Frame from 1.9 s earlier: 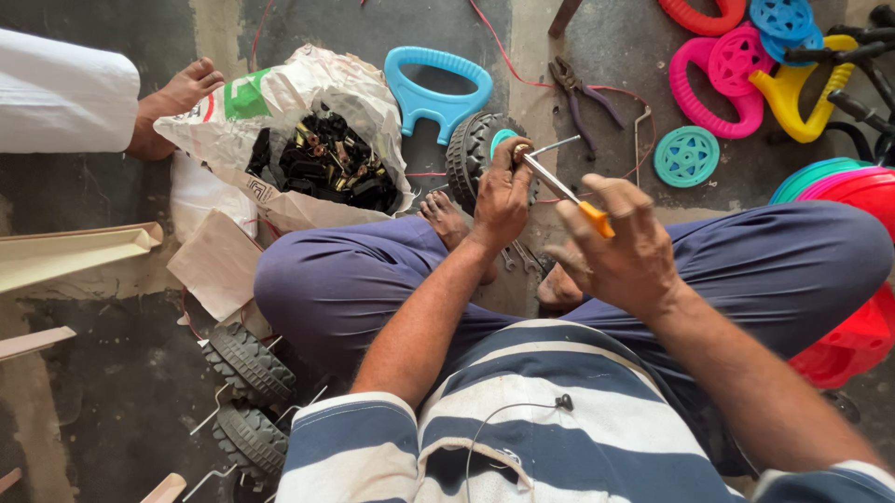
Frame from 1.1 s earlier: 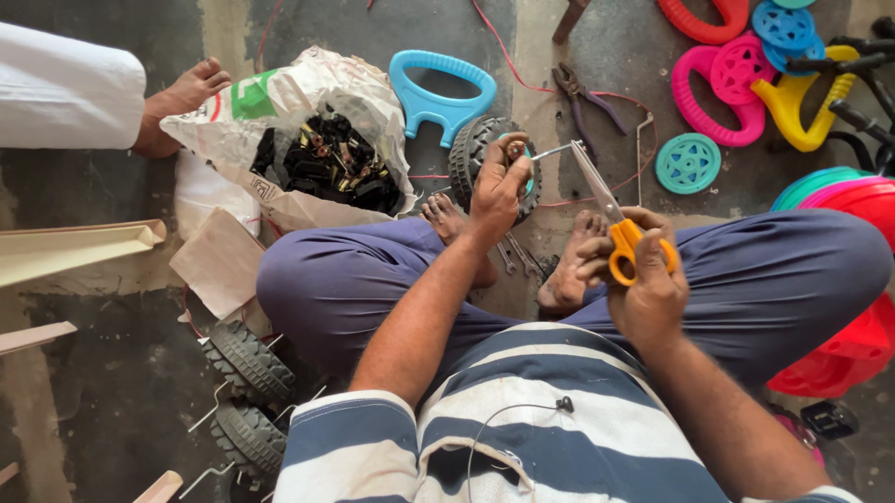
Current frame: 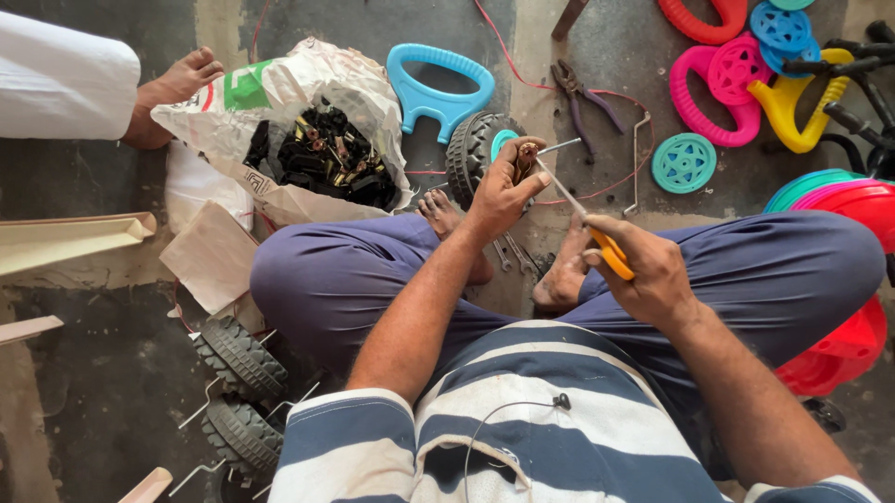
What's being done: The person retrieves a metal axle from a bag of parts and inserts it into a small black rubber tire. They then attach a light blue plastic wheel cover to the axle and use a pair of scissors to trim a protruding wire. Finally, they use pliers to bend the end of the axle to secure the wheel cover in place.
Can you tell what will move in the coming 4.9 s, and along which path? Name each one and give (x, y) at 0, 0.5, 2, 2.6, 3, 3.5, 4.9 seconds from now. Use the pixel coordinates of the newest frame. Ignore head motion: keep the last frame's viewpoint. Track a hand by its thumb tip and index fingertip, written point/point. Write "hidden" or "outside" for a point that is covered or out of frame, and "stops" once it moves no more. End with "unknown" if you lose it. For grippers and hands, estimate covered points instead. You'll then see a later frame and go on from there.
orange-handled scissors: (589, 225) (614, 211) (580, 220) (576, 228) (594, 215) (576, 206) (545, 248)
small brass metal fitting: (526, 156) (524, 160) (539, 165) (540, 169) (538, 164) (526, 158) (524, 164)
left hand: (546, 176)/(544, 149) (540, 177)/(539, 153) (545, 177)/(545, 153) (541, 179)/(546, 159) (540, 173)/(542, 152) (531, 168)/(532, 147) (526, 172)/(532, 155)
right hand: (588, 258)/(592, 217) (669, 204)/(621, 205) (597, 259)/(577, 219) (577, 253)/(573, 221) (596, 224)/(591, 211) (593, 243)/(574, 213) (554, 253)/(551, 247)

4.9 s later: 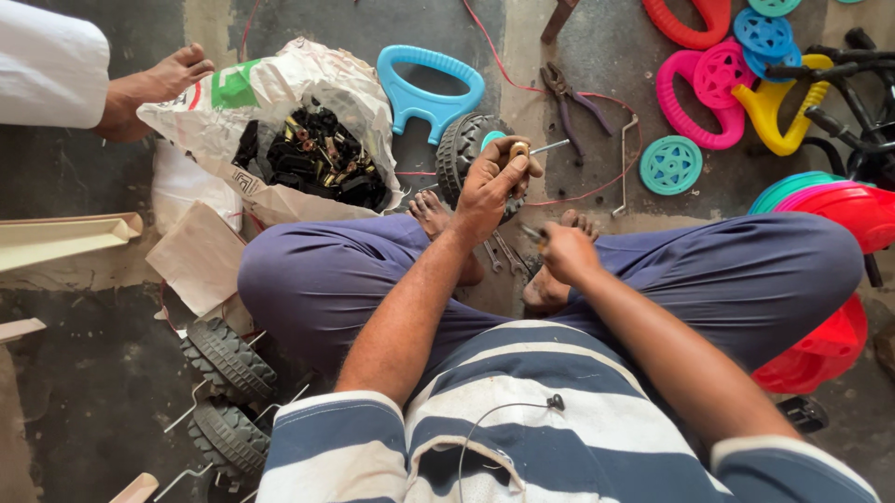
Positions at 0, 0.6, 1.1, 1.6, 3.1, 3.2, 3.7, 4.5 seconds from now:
orange-handled scissors: (537, 236) (499, 272) stops
small brass metal fitting: (519, 152) (537, 187) (565, 151) (536, 175) (531, 189) (533, 192) (534, 199) (521, 189)
left hand: (521, 161)/(527, 144) (538, 186)/(538, 155) (485, 157)/(435, 127) (482, 157)/(437, 129) stops
right hand: (547, 242)/(543, 235) (549, 173)/(544, 161) (558, 145)/(561, 129) (529, 162)/(527, 145) (518, 163)/(517, 163) (520, 162)/(517, 164) (519, 162)/(520, 167) (498, 186)/(502, 174)

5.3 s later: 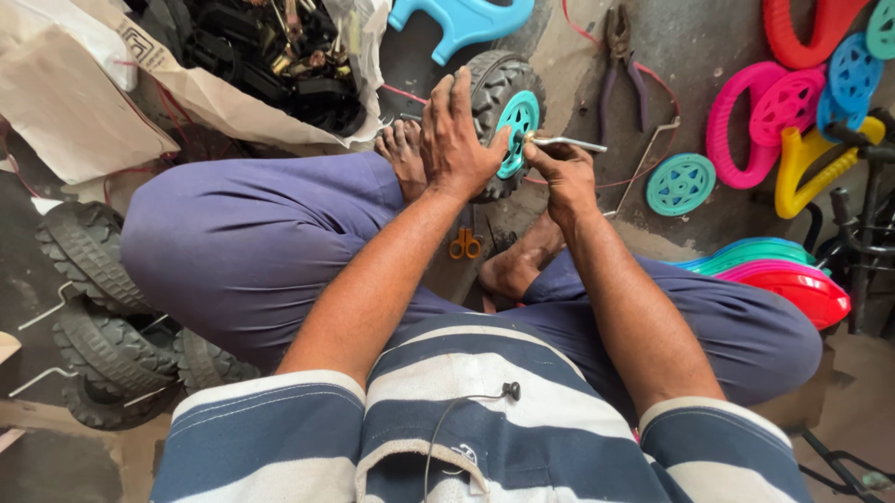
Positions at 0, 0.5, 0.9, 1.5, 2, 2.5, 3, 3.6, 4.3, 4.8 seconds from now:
black wheel with turquoise hub and bent axle: (502, 126) (508, 126) (502, 130) (544, 141) (548, 130) (559, 125) (562, 188) (587, 209) stops
small brass metal fitting: (529, 138) (533, 141) (571, 137) stops
small black plastic cap: hidden hidden hidden hidden (629, 179) (612, 136) (651, 157) (670, 250) (689, 257) (646, 204)
left hand: (507, 126)/(463, 65) (512, 130)/(467, 68) (509, 121)/(461, 60) (538, 93)/(512, 64) (553, 84)/(530, 53) (555, 82)/(537, 51) (634, 180)/(652, 139) (663, 280)/(680, 259) (670, 272)/(690, 266) (638, 213)/(657, 184)
right hand: (528, 150)/(533, 137) (534, 152)/(542, 138) (577, 162)/(591, 132) (619, 185)/(625, 177) (620, 184)/(630, 175) (612, 146)/(616, 140) (669, 147)/(665, 135) (679, 251)/(679, 228) (696, 260)/(710, 246) (635, 151)/(635, 141)

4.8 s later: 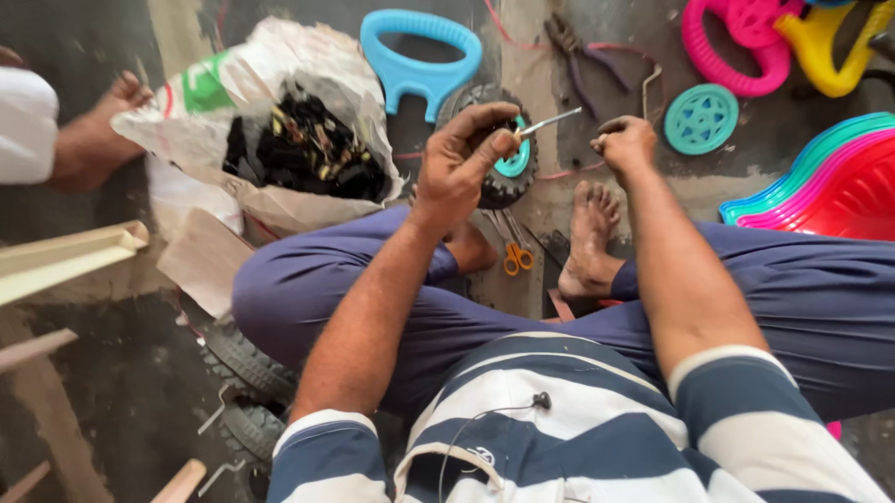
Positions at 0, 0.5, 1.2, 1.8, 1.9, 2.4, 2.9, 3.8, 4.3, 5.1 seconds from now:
purple-handled pliers: (578, 54) (578, 54) (578, 54) (578, 54) (578, 54) (608, 47) (592, 100) outside (598, 107) (559, 124)
small black plastic cap: (512, 127) (492, 117) (511, 113) (522, 116) (517, 110) (517, 104) (502, 89) (443, 30) (473, 54) (500, 76)
left hand: (506, 135)/(513, 110) (489, 130)/(485, 110) (517, 125)/(513, 105) (518, 126)/(523, 103) (517, 121)/(514, 101) (514, 115)/(515, 93) outside (417, 54)/outside (450, 73)/(459, 28) (484, 99)/(492, 55)
right hand: (601, 137)/(597, 130) (567, 157)/(577, 146) (530, 227)/(533, 222) (616, 105)/(636, 89) (615, 100)/(631, 82) (597, 91)/(615, 92) (581, 117)/(601, 144) (693, 18)/(680, 18) (578, 169)/(573, 156) (542, 183)/(557, 158)

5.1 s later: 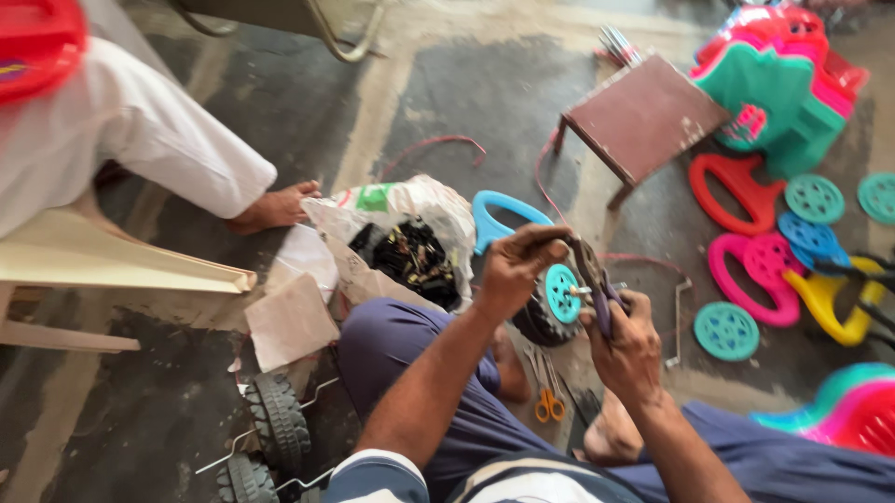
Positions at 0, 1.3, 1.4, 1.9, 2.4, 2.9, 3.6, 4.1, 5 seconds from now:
purple-handled pliers: (596, 282) (593, 301) (591, 301) (591, 307) (586, 311) (599, 321) (605, 291) (592, 289) (587, 305)
small black plastic cap: (568, 240) (561, 240) (560, 239) (565, 252) (561, 248) (556, 228) (549, 238) (573, 262) (571, 274)
left hand: (558, 248)/(564, 231) (545, 237)/(558, 225) (547, 241)/(560, 227) (558, 257)/(572, 244) (556, 247)/(566, 243) (543, 233)/(554, 230) (537, 242)/(542, 227) (564, 268)/(565, 252) (564, 281)/(550, 257)
right hand: (582, 315)/(593, 303) (603, 341)/(587, 355) (606, 342)/(586, 355) (608, 350)/(595, 363) (601, 348)/(589, 360) (629, 374)/(616, 391) (596, 331)/(585, 311) (578, 328)/(589, 295) (580, 351)/(581, 357)

